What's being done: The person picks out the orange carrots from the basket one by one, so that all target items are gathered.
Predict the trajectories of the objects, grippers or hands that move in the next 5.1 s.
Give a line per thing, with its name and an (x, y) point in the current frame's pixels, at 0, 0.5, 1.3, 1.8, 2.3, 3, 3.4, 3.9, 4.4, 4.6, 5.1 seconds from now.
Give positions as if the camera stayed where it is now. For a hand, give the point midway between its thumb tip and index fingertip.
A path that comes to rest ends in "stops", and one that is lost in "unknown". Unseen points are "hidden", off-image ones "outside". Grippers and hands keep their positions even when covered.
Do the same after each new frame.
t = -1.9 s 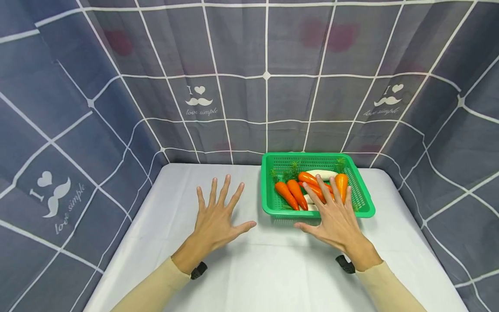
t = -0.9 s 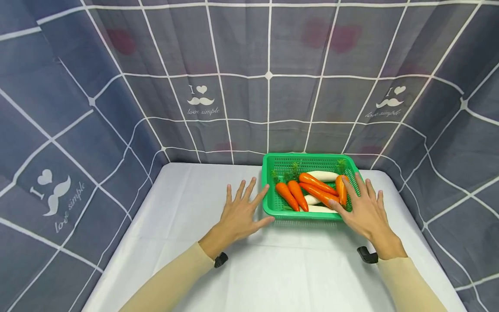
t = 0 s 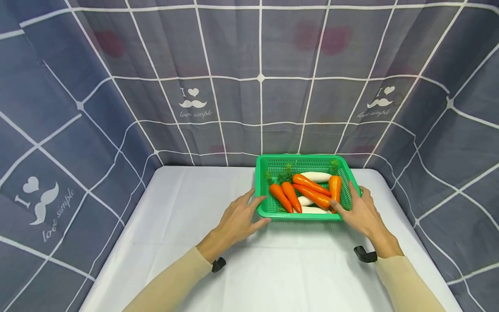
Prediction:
green plastic basket: (309, 187) (301, 193) (294, 206) stops
orange carrot with green top: (280, 197) (273, 203) (266, 216) (267, 217) (267, 217) (271, 219) (272, 220) (274, 220) (288, 222) (291, 225) (295, 230)
orange carrot with green top: (292, 196) (285, 202) (278, 217) (289, 219) stops
orange carrot with green top: (314, 197) (308, 203) (302, 214) stops
orange carrot with green top: (310, 185) (304, 190) (298, 201) stops
left hand: (267, 210) (258, 217) (248, 234) (250, 223) (267, 208) (274, 209) (275, 212) (275, 214) (279, 214) (279, 220) (279, 232)
right hand: (342, 191) (338, 197) (335, 203) (332, 200) stops

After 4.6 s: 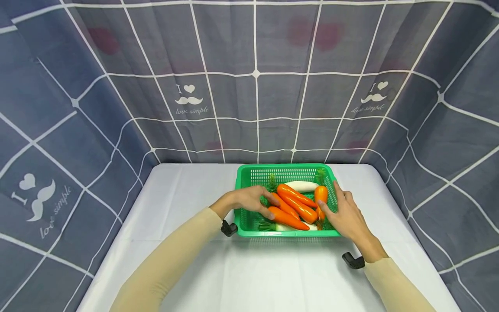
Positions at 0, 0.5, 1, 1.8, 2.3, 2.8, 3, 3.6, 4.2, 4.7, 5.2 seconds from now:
orange carrot with green top: (287, 219) (291, 224) (288, 215) (256, 187) (224, 182) (218, 201) (218, 205) (230, 204) (223, 204) (221, 204) (230, 201)
left hand: (276, 215) (275, 226) (272, 218) (240, 185) (211, 169) (203, 181) (204, 184) (220, 190) (225, 195) (220, 191) (240, 174)

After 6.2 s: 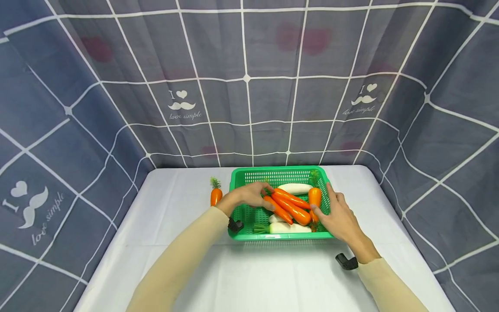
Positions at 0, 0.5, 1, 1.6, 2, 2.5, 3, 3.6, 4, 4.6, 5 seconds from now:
orange carrot with green top: (278, 209) (277, 211) (275, 210) (271, 199) (254, 193) (225, 191) (204, 198) (199, 206) stops
left hand: (274, 202) (274, 205) (272, 199) (268, 187) (254, 179) (227, 175) (203, 179) (196, 189) stops

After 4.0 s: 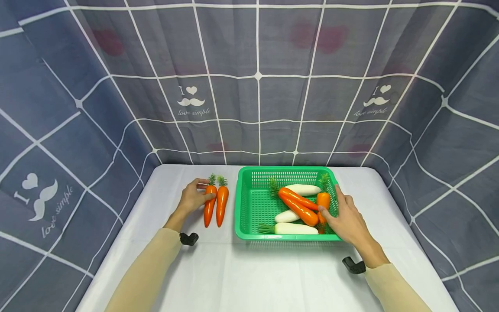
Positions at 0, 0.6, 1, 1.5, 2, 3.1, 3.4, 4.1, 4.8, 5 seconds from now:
left hand: (208, 188) (208, 188) (206, 188) (212, 179) (251, 179) (310, 217) (310, 221) (312, 222) (307, 214) (303, 209)

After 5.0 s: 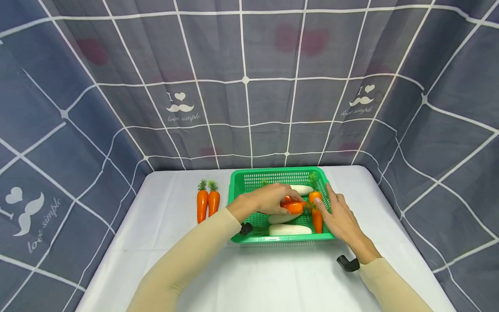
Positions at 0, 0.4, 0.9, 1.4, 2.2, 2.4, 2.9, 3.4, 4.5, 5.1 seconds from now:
orange carrot with green top: (285, 207) (271, 200) (252, 192) (230, 192) (197, 196) (191, 199) (186, 204) (185, 207) stops
left hand: (295, 210) (284, 199) (262, 183) (236, 180) (200, 183) (194, 185) (187, 190) (185, 194) stops

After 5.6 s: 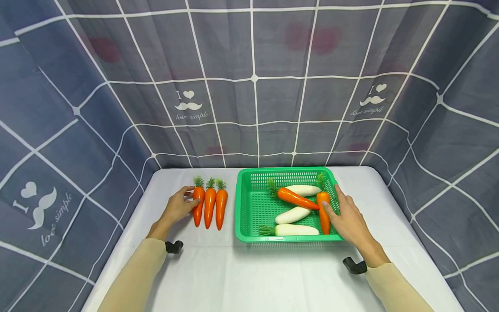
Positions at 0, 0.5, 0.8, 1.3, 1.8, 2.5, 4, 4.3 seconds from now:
orange carrot with green top: (296, 198) (296, 198) (296, 198) (296, 198) (296, 198) (297, 198) (290, 197) (284, 192)
left hand: (193, 195) (191, 191) (196, 183) (232, 178) (267, 182) (289, 195) (280, 198) (277, 194)

